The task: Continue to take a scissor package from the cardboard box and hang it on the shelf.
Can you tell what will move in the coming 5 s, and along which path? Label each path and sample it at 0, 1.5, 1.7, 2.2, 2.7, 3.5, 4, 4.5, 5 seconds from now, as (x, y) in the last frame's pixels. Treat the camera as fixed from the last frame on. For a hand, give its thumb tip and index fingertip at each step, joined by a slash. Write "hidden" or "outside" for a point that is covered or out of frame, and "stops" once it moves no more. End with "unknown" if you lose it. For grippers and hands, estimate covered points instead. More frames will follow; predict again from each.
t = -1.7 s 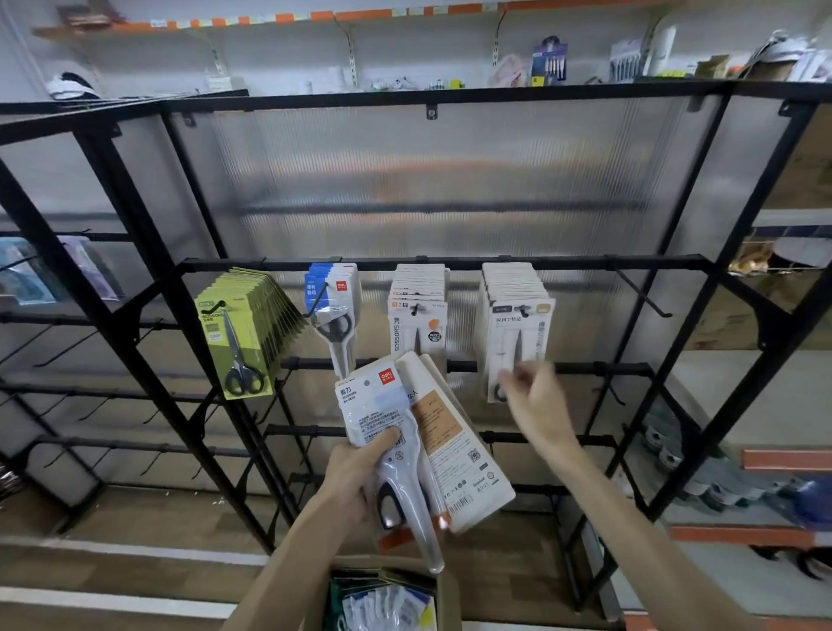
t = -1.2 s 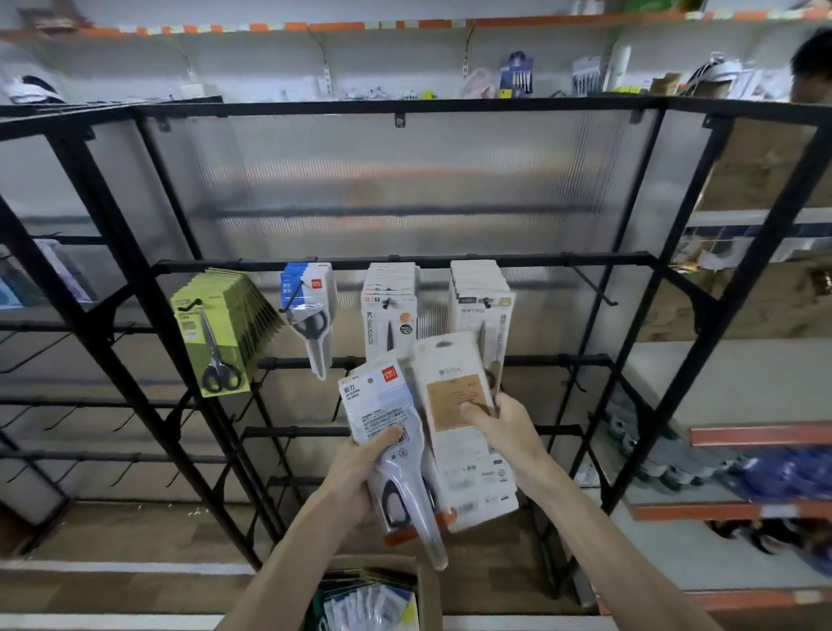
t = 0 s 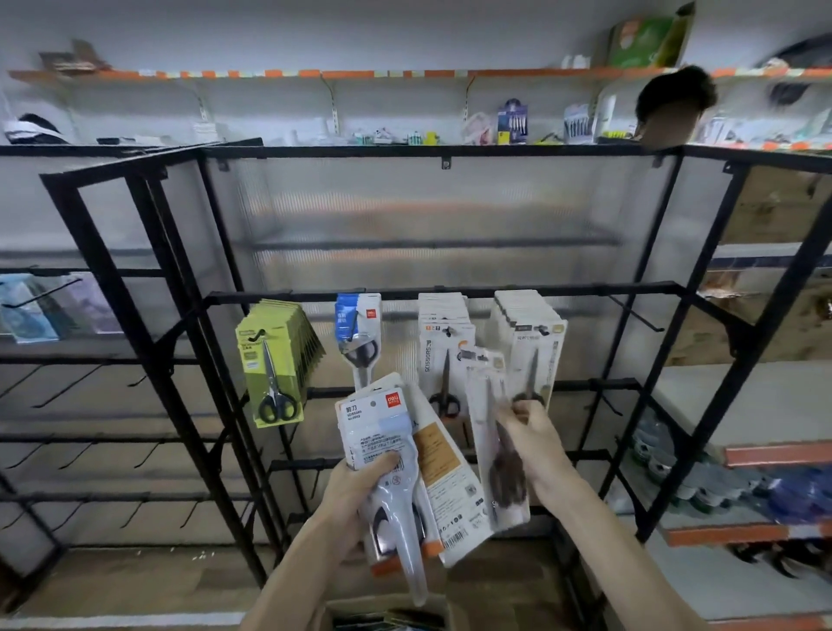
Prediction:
white-carded black scissors pack: (497, 440) (542, 392) (537, 372) (545, 359) (545, 359) (545, 359) hidden hidden hidden
white-carded black scissors pack: (449, 479) (512, 442) (514, 442) (546, 414) (484, 442) (493, 418) (552, 390) (536, 374) (537, 371)
blue-topped black scissors pack: (387, 479) (462, 446) (465, 449) (456, 456) (395, 456) (369, 451) (448, 435) (467, 445) (500, 448)
orange-trimmed scissors pack: (386, 553) (479, 507) (479, 508) (475, 516) (400, 520) (358, 513) (459, 494) (489, 498) (499, 485)
white-carded black scissors pack: hidden hidden hidden (498, 438) (443, 443) (416, 447) (494, 424) (515, 428) (555, 479)
left hand: (398, 463)/(399, 460) (477, 426)/(462, 426) (478, 429)/(464, 426) (471, 437)/(460, 435) (408, 434)/(404, 432) (378, 434)/(377, 429) (465, 417)/(449, 415) (483, 424)/(470, 425) (503, 424)/(490, 429)
right hand: (494, 395)/(495, 402) (560, 365)/(557, 372) (555, 369)/(574, 371) (542, 402)/(536, 393) (502, 366)/(468, 388) (504, 392)/(504, 393) (567, 362)/(565, 364) (554, 370)/(569, 372) (498, 441)/(502, 424)

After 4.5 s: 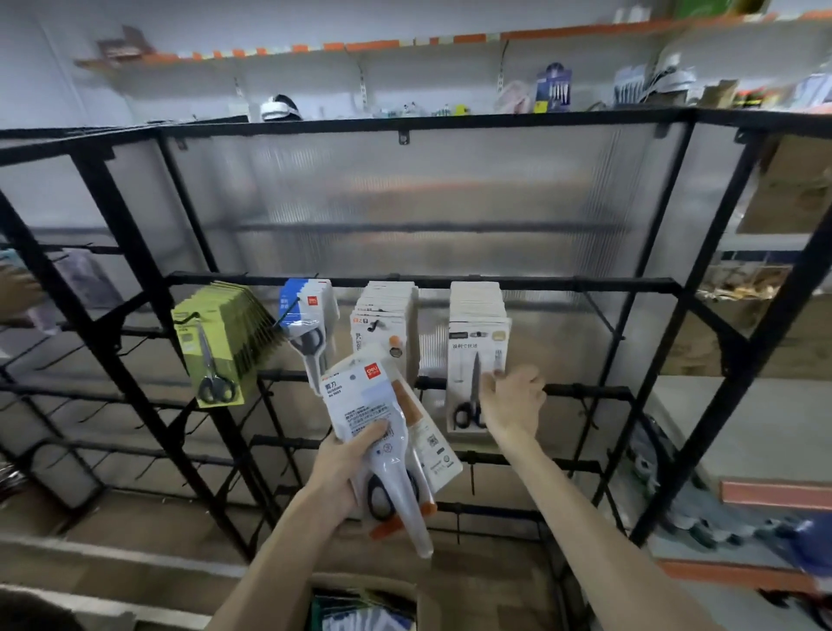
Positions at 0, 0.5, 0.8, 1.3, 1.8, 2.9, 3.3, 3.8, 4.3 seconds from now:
blue-topped black scissors pack: (377, 449) (405, 457) (454, 440) (318, 446) (260, 387) (300, 334) stops
orange-trimmed scissors pack: (381, 510) (387, 497) (372, 460) (284, 451) (213, 440) (248, 441) (340, 458) (378, 458) (370, 392)
white-carded black scissors pack: (428, 436) (453, 499) (418, 460) (307, 487) (232, 441) (260, 463) (288, 421) (281, 458) (267, 447)
left hand: (387, 429)/(383, 427) (397, 433)/(399, 435) (378, 447)/(372, 439) (272, 443)/(275, 432) (200, 430)/(199, 418) (239, 424)/(243, 413) (297, 434)/(305, 434) (282, 445)/(288, 443) (264, 432)/(269, 431)
right hand: (488, 375)/(509, 378) (389, 451)/(409, 431) (435, 425)/(436, 410) (321, 412)/(336, 393) (266, 347)/(267, 347) (234, 391)/(247, 401) (335, 406)/(349, 405) (378, 411)/(388, 419) (360, 348)/(370, 350)

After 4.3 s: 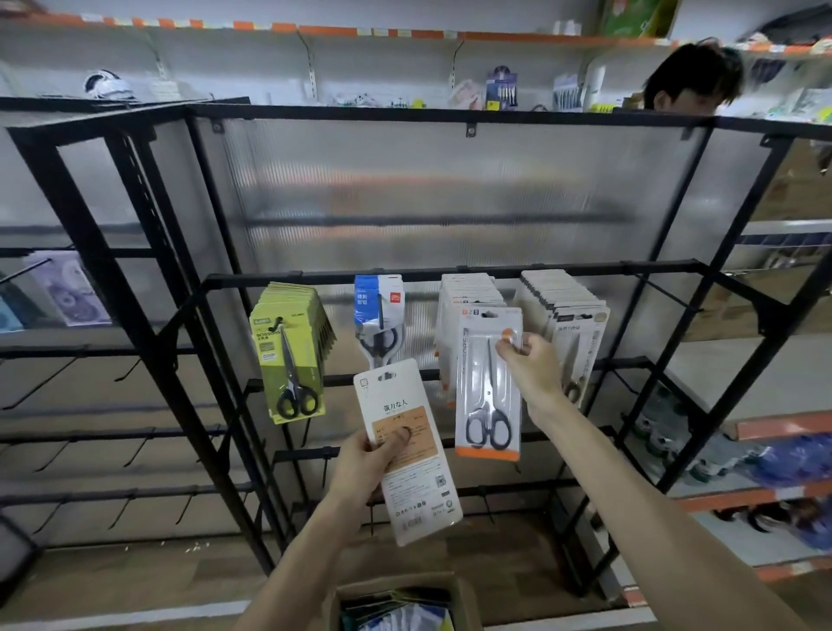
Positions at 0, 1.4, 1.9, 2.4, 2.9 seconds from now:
orange-trimmed scissors pack: (489, 383) (479, 359) stops
white-carded black scissors pack: (408, 451) (401, 461) (524, 454) (636, 435) (612, 378)
left hand: (404, 436)/(402, 434) (396, 445)/(393, 442) (513, 426)/(493, 422) (538, 437)/(550, 432) (524, 447)/(523, 430)
right hand: (497, 339)/(501, 340) (486, 350)/(513, 355) (521, 403)/(497, 414) (643, 407)/(637, 401) (616, 348)/(617, 354)

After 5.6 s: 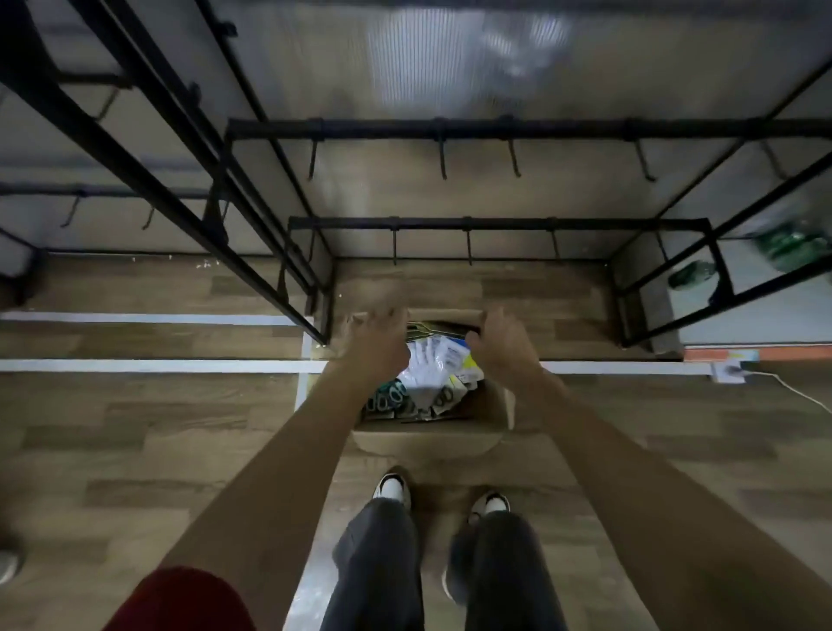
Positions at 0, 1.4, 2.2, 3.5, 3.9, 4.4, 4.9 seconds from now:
bunch of blue and teal scissors packs: (426, 368) (422, 369) (421, 378) (415, 383) (421, 385) (420, 365) (455, 274)
left hand: (393, 345)/(400, 322) (420, 368)/(408, 352) (415, 374)/(412, 366) (420, 369)/(420, 367) (428, 376)/(426, 366) (425, 352)/(423, 349) (478, 223)/(467, 226)
right hand: (475, 330)/(487, 325) (427, 372)/(440, 352) (420, 389)/(435, 368) (416, 390)/(412, 376) (417, 388)/(420, 369) (415, 370)/(435, 335) (447, 272)/(511, 208)

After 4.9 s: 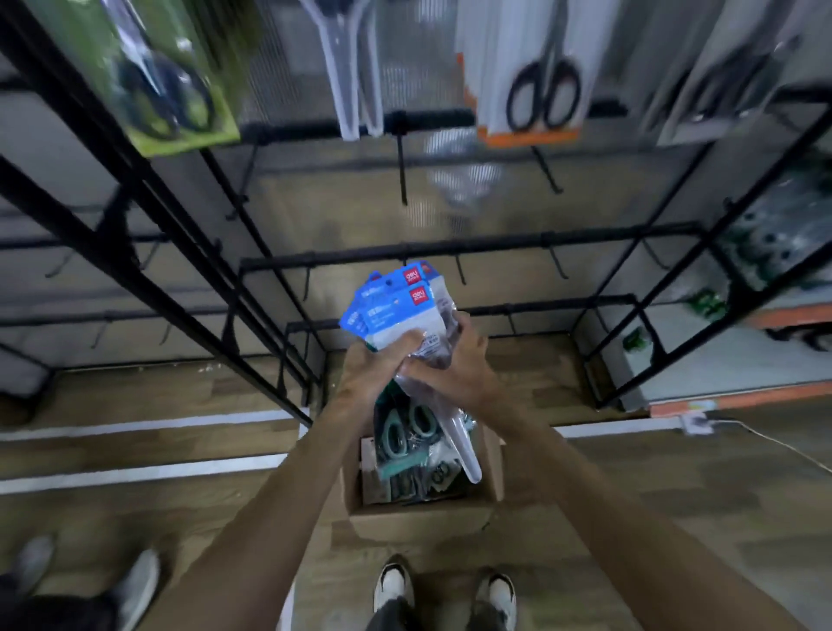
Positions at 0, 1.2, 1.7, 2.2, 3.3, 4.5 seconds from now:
bunch of blue and teal scissors packs: (410, 371) outside outside outside outside outside
left hand: (421, 335)/(414, 337) outside outside outside outside outside
right hand: (405, 369)/(448, 318) outside outside outside outside outside

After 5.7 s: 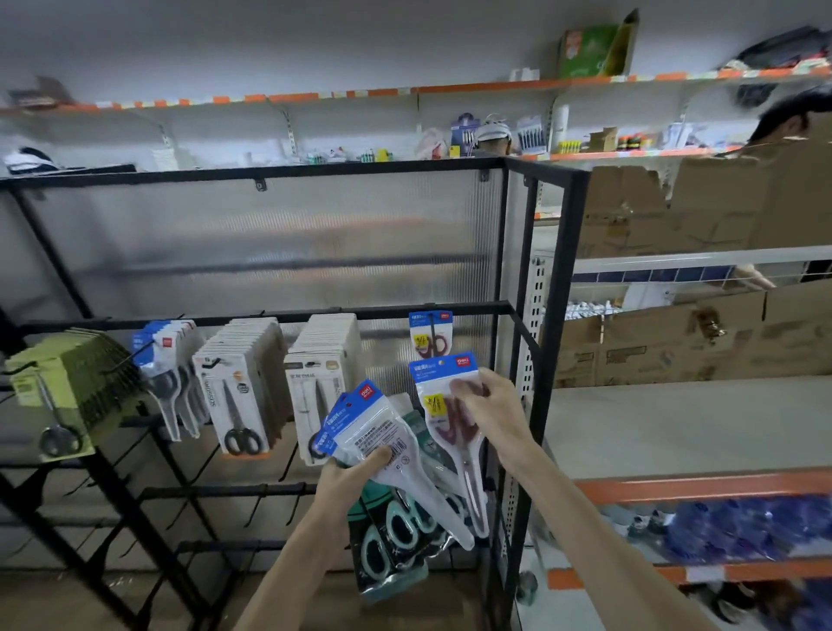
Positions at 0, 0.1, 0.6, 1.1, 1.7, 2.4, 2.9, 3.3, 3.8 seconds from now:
blue-topped red scissors pack: (454, 427) (452, 419) (445, 402) (432, 352) stops
blue-topped red scissors pack: (393, 453) (386, 452) (385, 435) (394, 418) (411, 407) (486, 452) (437, 457) (443, 431) (432, 401)
bunch of blue and teal scissors packs: (394, 507) (387, 506) (385, 486) (393, 461) (406, 460) (417, 518) (408, 523) (378, 490) (384, 474)
left hand: (393, 454)/(382, 445) (386, 456)/(376, 447) (387, 438)/(377, 432) (398, 421)/(390, 411) (413, 414)/(402, 403) (417, 470)/(409, 466) (411, 472)/(403, 460) (386, 445)/(377, 433) (388, 438)/(378, 421)
right hand: (454, 382)/(452, 382) (451, 370)/(451, 375) (448, 357)/(445, 361) (441, 327)/(446, 344) (420, 384)/(427, 388) (480, 441)/(485, 430) (428, 447)/(453, 423) (445, 381)/(439, 387) (437, 362)/(430, 368)

